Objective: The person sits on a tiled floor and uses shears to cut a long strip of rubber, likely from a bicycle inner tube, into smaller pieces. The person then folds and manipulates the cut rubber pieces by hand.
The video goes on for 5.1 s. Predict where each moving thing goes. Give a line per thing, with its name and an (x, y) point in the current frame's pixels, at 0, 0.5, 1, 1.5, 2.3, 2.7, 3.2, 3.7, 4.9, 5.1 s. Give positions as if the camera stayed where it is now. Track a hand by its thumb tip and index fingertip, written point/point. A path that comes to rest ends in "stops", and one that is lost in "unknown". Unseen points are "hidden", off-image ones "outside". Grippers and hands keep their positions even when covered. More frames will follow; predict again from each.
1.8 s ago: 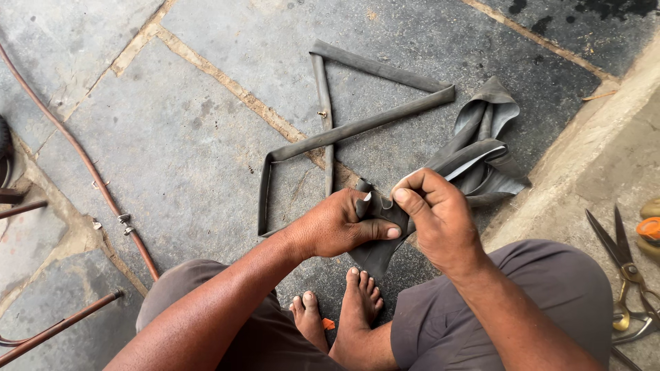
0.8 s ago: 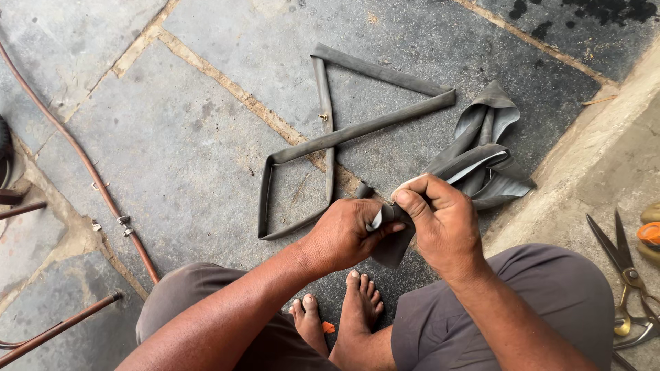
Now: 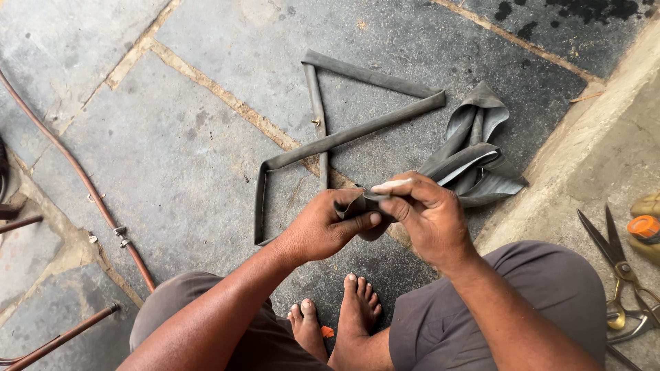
wide slit rubber inner tube: (450, 171) (445, 172) (445, 170) (426, 234) (464, 180) (466, 172) (476, 140) (466, 119) (390, 150) (377, 147)
small flat rubber piece: (375, 199) (371, 208) (383, 214) (432, 127) (433, 103) stops
left hand: (382, 218)/(376, 220) (392, 229)/(385, 236) (398, 245)/(373, 241) (389, 226)/(388, 218) (352, 293)/(355, 290) (345, 274)/(348, 273) (341, 281)/(341, 281) (372, 203)/(372, 146) (358, 161)/(355, 164) (343, 152)/(342, 155)
right hand: (381, 203)/(377, 190) (389, 201)/(387, 204) (387, 196)/(385, 197) (439, 158)/(453, 139) (423, 178)/(427, 157) (492, 119)/(510, 104) (462, 163)/(479, 162) (414, 148)/(411, 152) (402, 147)/(414, 143) (378, 181)/(383, 155)

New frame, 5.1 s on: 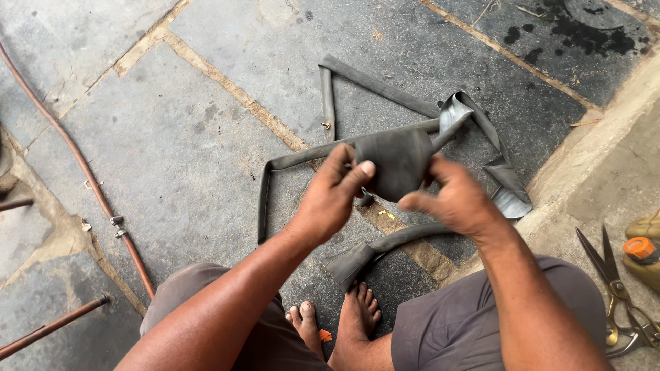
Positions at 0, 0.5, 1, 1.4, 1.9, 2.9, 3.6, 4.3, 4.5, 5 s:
wide slit rubber inner tube: (404, 163) (382, 153) (364, 155) (389, 193) (421, 234) (392, 196) (369, 185) (420, 185) (420, 183) (423, 191)
left hand: (372, 167)/(368, 169) (324, 149)/(333, 143) (340, 170)/(345, 186) (330, 157)/(316, 132) (403, 249)/(398, 229) (390, 207)/(387, 176) (365, 179)/(355, 154) (387, 222)/(392, 204) (389, 211)/(387, 217) (360, 184)/(363, 198)
right hand: (403, 196)/(407, 171) (422, 167)/(421, 168) (374, 188)/(387, 157) (392, 191)/(391, 183) (405, 214)/(400, 207) (391, 190)/(387, 182) (402, 182)/(364, 183) (457, 145)/(450, 138) (451, 148)/(448, 131) (437, 152)/(447, 135)

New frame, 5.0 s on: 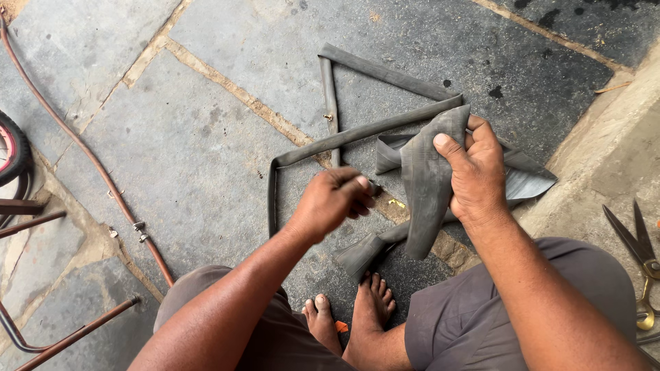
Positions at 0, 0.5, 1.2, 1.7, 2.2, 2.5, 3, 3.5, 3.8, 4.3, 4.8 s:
wide slit rubber inner tube: (428, 180) (380, 199) (409, 176) (369, 179) (355, 188) (382, 198) (399, 180) (363, 200) (382, 190) (414, 176) (369, 169)
left hand: (361, 176)/(367, 191) (388, 206)/(378, 199) (323, 248)/(313, 231) (367, 187)/(366, 202) (360, 195)/(342, 205) (354, 244)/(345, 233) (323, 194)/(315, 184) (311, 171)/(304, 163) (333, 143)/(313, 126) (405, 233)/(403, 230) (338, 143)/(348, 149)
right hand: (440, 138)/(451, 118) (404, 175)/(396, 171) (490, 122)/(473, 101) (348, 225)/(349, 210) (376, 189)/(384, 178) (409, 175)/(406, 168) (454, 155)/(456, 129) (383, 221)/(369, 204) (392, 169)/(375, 163) (432, 133)/(414, 120) (382, 195)/(380, 181)

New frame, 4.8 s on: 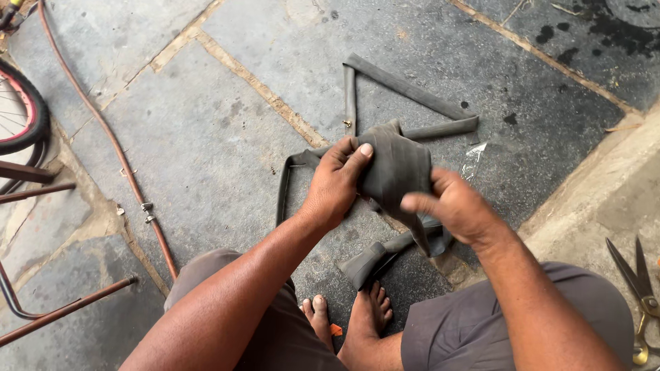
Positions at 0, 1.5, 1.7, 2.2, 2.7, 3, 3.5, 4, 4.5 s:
wide slit rubber inner tube: (394, 175) (426, 179) (426, 175) outside outside outside (443, 111) (403, 175) (401, 182)
left hand: (369, 146)/(377, 153) (411, 192)/(397, 178) (404, 176)/(389, 170) outside unknown
right hand: (404, 202)/(400, 189) (430, 176)/(419, 167) (407, 210)/(407, 188) outside outside unknown

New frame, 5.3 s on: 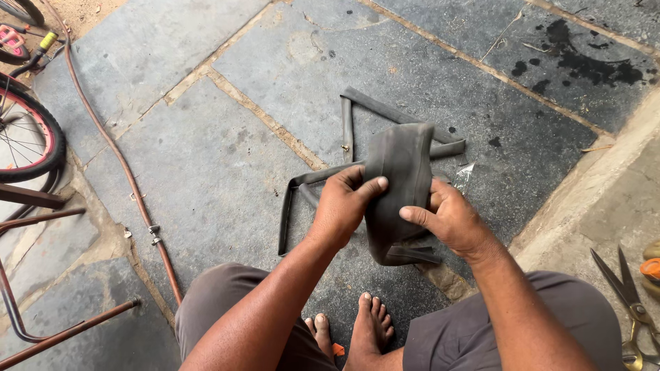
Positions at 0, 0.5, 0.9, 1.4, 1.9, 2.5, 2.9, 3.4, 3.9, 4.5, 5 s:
wide slit rubber inner tube: (397, 185) (413, 199) (408, 197) (404, 191) (402, 203) (399, 206) (402, 203) (393, 195) (401, 193) (400, 198) (403, 201)
left hand: (385, 181)/(385, 179) (392, 207)/(390, 175) (387, 203)/(383, 170) (380, 187)/(373, 158) (394, 198)/(395, 192) (389, 195)/(389, 187) (389, 191)/(385, 183) (385, 192)/(381, 182) (383, 204)/(388, 187) (382, 216)/(386, 193) (370, 234)/(367, 217)
right hand: (405, 207)/(406, 189) (428, 190)/(424, 174) (441, 179)/(422, 167) (408, 208)/(405, 190) (429, 185)/(421, 189) (432, 181)/(412, 179) (406, 195)/(403, 188) (406, 202)/(403, 187) (424, 185)/(413, 178) (423, 184)/(416, 184) (426, 228)/(446, 208)

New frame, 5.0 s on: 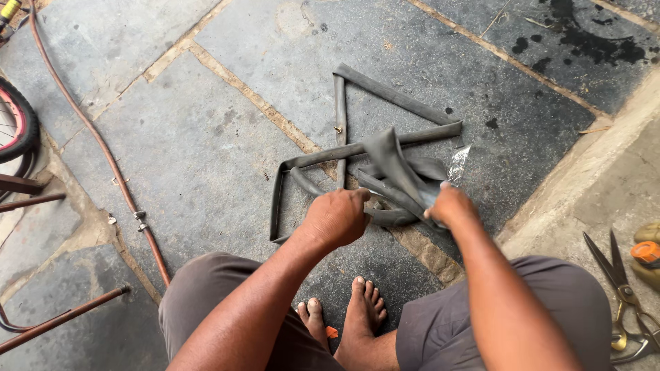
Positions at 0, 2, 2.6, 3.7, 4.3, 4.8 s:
wide slit rubber inner tube: (400, 183) (545, 132) (523, 148) stops
narrow inner tube with valve: (346, 150) (346, 150) (346, 150) (346, 150) (350, 157) (344, 135)
left hand: (367, 217)/(364, 200) (384, 253)/(392, 250) (368, 157)/(385, 188) (270, 130)/(268, 134) (283, 211)/(272, 208) (285, 152)/(279, 142)
right hand: (423, 211)/(444, 191) (630, 118)/(643, 118) (339, 239)/(357, 194) (398, 217)/(401, 196) (394, 234)/(396, 215) (395, 224)/(398, 208)

